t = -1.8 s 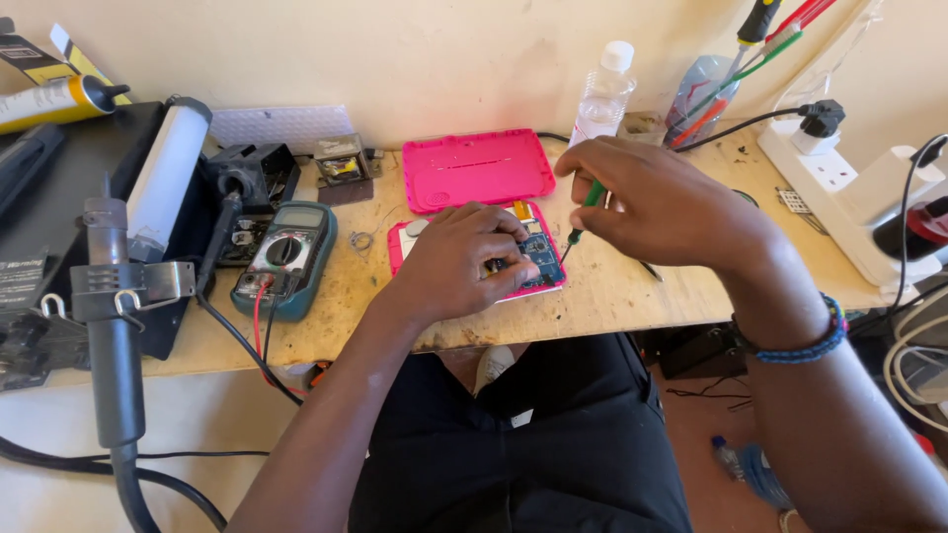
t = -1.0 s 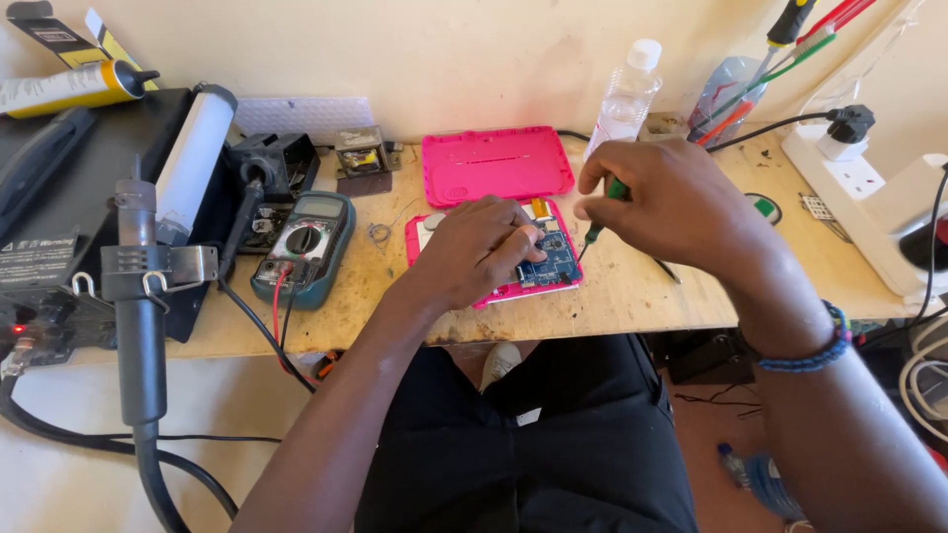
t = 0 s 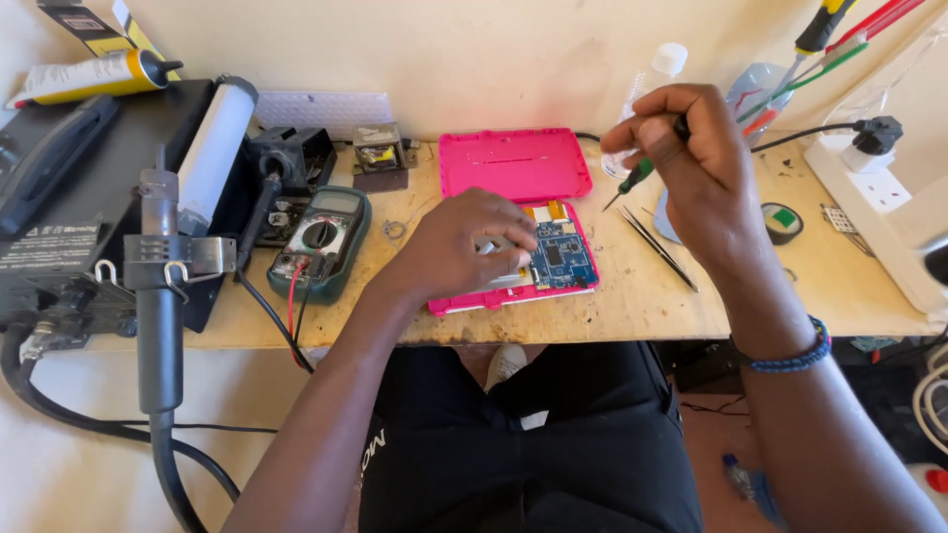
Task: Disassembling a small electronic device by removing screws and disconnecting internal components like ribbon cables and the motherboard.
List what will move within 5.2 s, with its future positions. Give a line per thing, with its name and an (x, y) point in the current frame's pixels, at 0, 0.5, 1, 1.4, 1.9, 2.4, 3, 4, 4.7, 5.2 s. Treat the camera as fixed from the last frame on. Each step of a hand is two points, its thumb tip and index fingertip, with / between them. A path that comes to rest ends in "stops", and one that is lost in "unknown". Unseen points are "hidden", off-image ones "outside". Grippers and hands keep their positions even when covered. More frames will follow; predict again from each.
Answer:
green-handled precision screwdriver: (646, 166) (548, 112) (552, 116) (547, 125) (571, 118) (557, 117) (558, 117) (558, 123) (576, 161) (556, 201)
left hand: (527, 257)/(531, 248) (518, 267)/(527, 259) (510, 233)/(515, 226) (476, 189)/(477, 180) (484, 153)/(484, 143) (499, 151)/(490, 137) (490, 151)/(489, 138) (485, 161)/(485, 144) (538, 268)/(534, 257) (528, 270)/(526, 263)
right hand: (650, 123)/(640, 113) (548, 102)/(554, 101) (560, 105)/(565, 94) (540, 121)/(545, 111) (573, 117)/(585, 101) (574, 114)/(585, 96) (575, 117)/(587, 96) (572, 119)/(582, 100) (567, 162)/(562, 121) (545, 221)/(534, 184)

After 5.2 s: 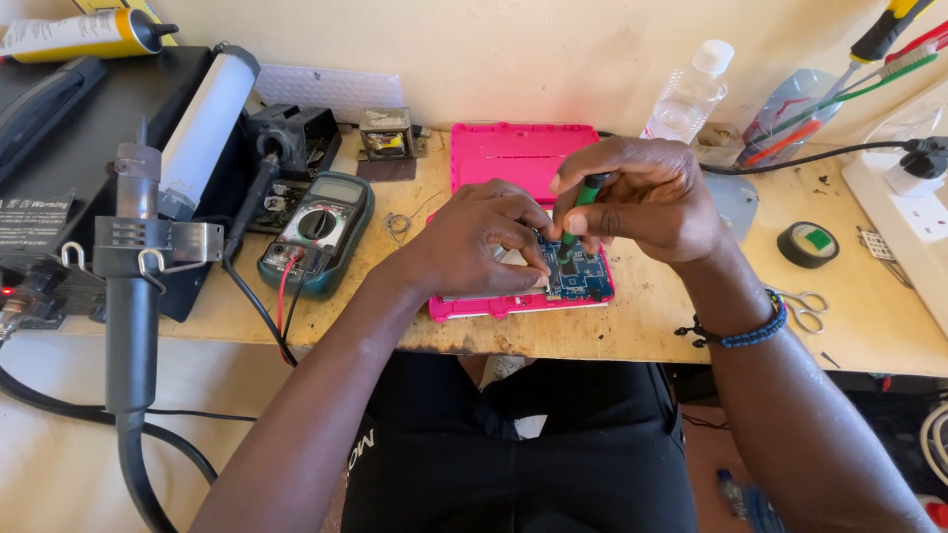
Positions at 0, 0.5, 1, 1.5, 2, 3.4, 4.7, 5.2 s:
green-handled precision screwdriver: (581, 207) (575, 210) (580, 212) (586, 235) (588, 225) (643, 206) (653, 257) (653, 257)
small camera module with silver ribbon cable: (488, 254) (488, 254) (488, 254) (488, 254) (488, 254) (488, 254) hidden (476, 200)
left hand: (541, 277)/(539, 269) (542, 275)/(540, 269) (541, 278)/(541, 271) (545, 281)/(543, 279) (544, 281)/(542, 279) (486, 169)/(489, 158) (477, 197)/(503, 196) (488, 205)/(504, 194)
right hand: (566, 228)/(557, 186) (559, 236)/(547, 199) (563, 219)/(553, 198) (566, 254)/(555, 226) (559, 241)/(554, 203) (659, 228)/(658, 225) (572, 179)/(558, 174) (578, 179)/(563, 175)

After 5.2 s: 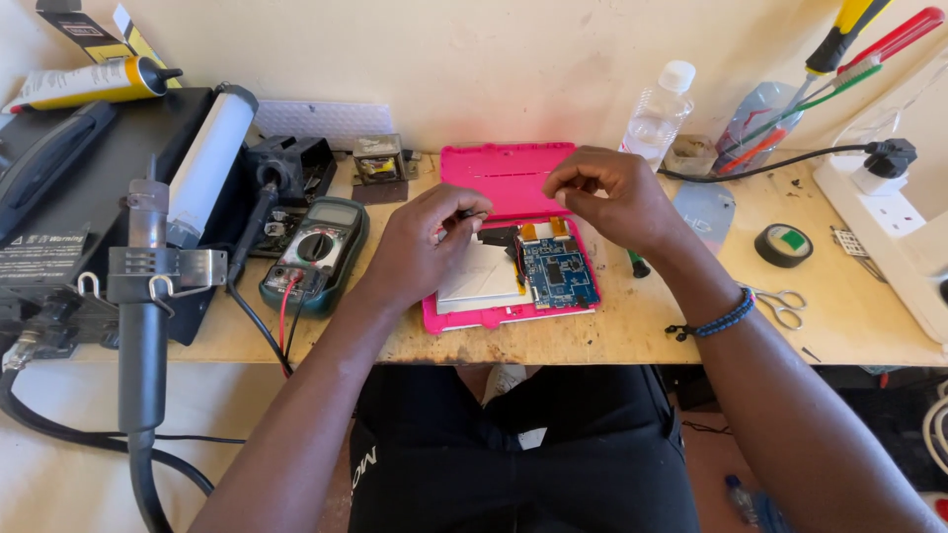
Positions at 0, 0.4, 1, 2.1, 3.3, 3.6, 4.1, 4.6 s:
small camera module with silver ribbon cable: (465, 216) (480, 213) hidden hidden (522, 292) (522, 296) (522, 293) (520, 286)
left hand: (476, 221)/(490, 210) (494, 229)/(494, 189) (496, 238)/(509, 228) (511, 282)/(516, 271) (517, 302)/(522, 284) (521, 311)/(524, 286) (522, 305)/(522, 281) (518, 301)/(521, 276)
right hand: (561, 193)/(546, 190) (550, 206)/(541, 198) (544, 225)/(539, 214) (550, 265)/(543, 258) (554, 253)/(543, 249) (550, 262)/(542, 256) (538, 293)/(530, 280) (539, 290)/(529, 277)

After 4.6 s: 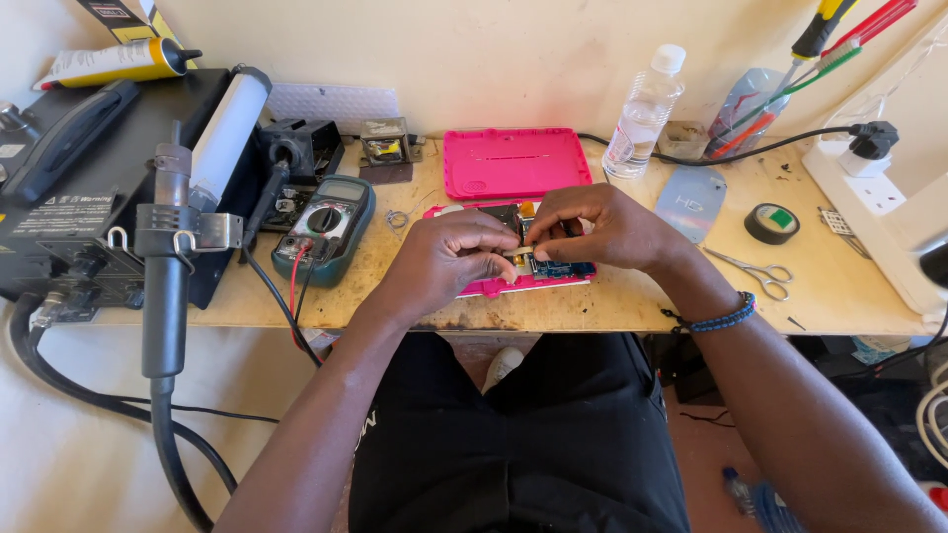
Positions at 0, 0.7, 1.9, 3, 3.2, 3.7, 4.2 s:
small camera module with silver ribbon cable: (517, 253) (520, 246) (520, 251) (519, 272) stops
left hand: (515, 267)/(518, 244) (510, 253)/(515, 235) (516, 264)/(524, 246) (515, 275)/(516, 270) stops
right hand: (535, 257)/(526, 245) (537, 241)/(525, 241) (535, 240)/(527, 226) (540, 235)/(530, 224) (541, 235)/(531, 226) (540, 237)/(532, 229) (533, 259)/(528, 248)

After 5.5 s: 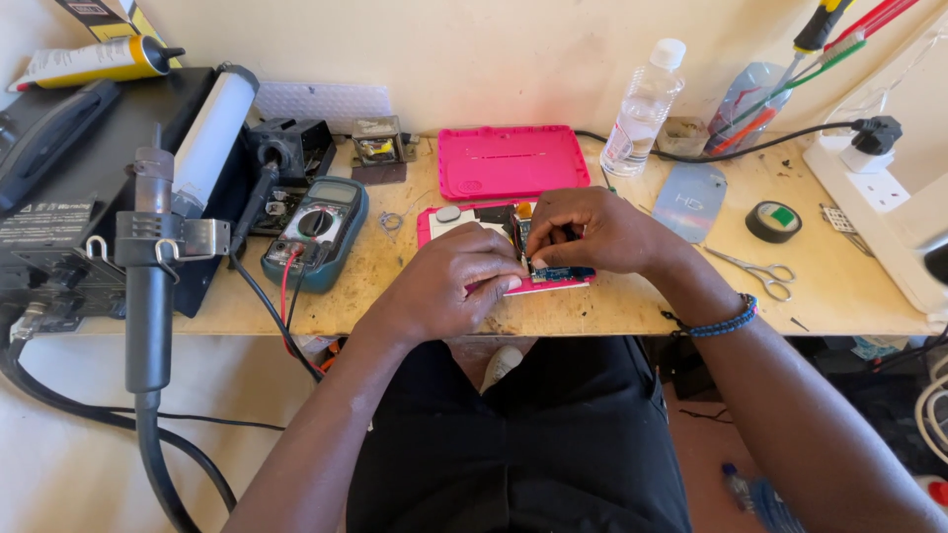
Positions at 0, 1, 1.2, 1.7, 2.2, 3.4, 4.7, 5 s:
left hand: (521, 277)/(528, 276) (518, 277)/(525, 276) (516, 278)/(525, 276) (515, 282)/(520, 277) (489, 278)/(509, 278) (479, 259)/(505, 263) (504, 151)/(514, 150) (499, 172)/(509, 171)
right hand: (530, 266)/(525, 254) (532, 266)/(531, 258) (533, 266)/(530, 258) (537, 265)/(531, 256) (534, 230)/(534, 217) (561, 166)/(563, 157) (516, 214)/(503, 216) (518, 199)/(510, 205)

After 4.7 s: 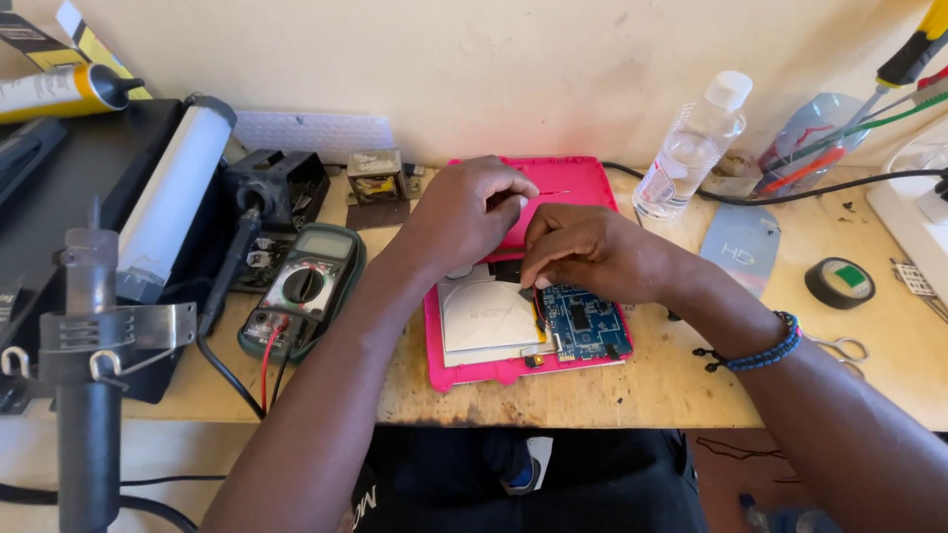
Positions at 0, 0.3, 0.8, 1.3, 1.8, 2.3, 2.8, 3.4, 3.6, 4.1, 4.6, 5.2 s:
left hand: (520, 202)/(532, 201) (515, 229)/(527, 227) (542, 286)/(513, 288) (544, 299)/(526, 284) (537, 291)/(533, 263) (536, 281)/(542, 269) (534, 281)/(537, 274) (530, 268)/(538, 259) (535, 276)/(542, 264) (542, 273)/(544, 266) (542, 289)/(537, 280) (531, 285)/(530, 290)
right hand: (534, 280)/(520, 283) (537, 264)/(528, 271) (545, 259)/(531, 260) (542, 266)/(531, 263) (546, 269)/(532, 264) (555, 275)/(545, 264) (548, 279)/(535, 269) (551, 268)/(543, 271) (555, 269)/(549, 273) (559, 265)/(555, 275) (560, 273)/(554, 282) (556, 254)/(554, 261)

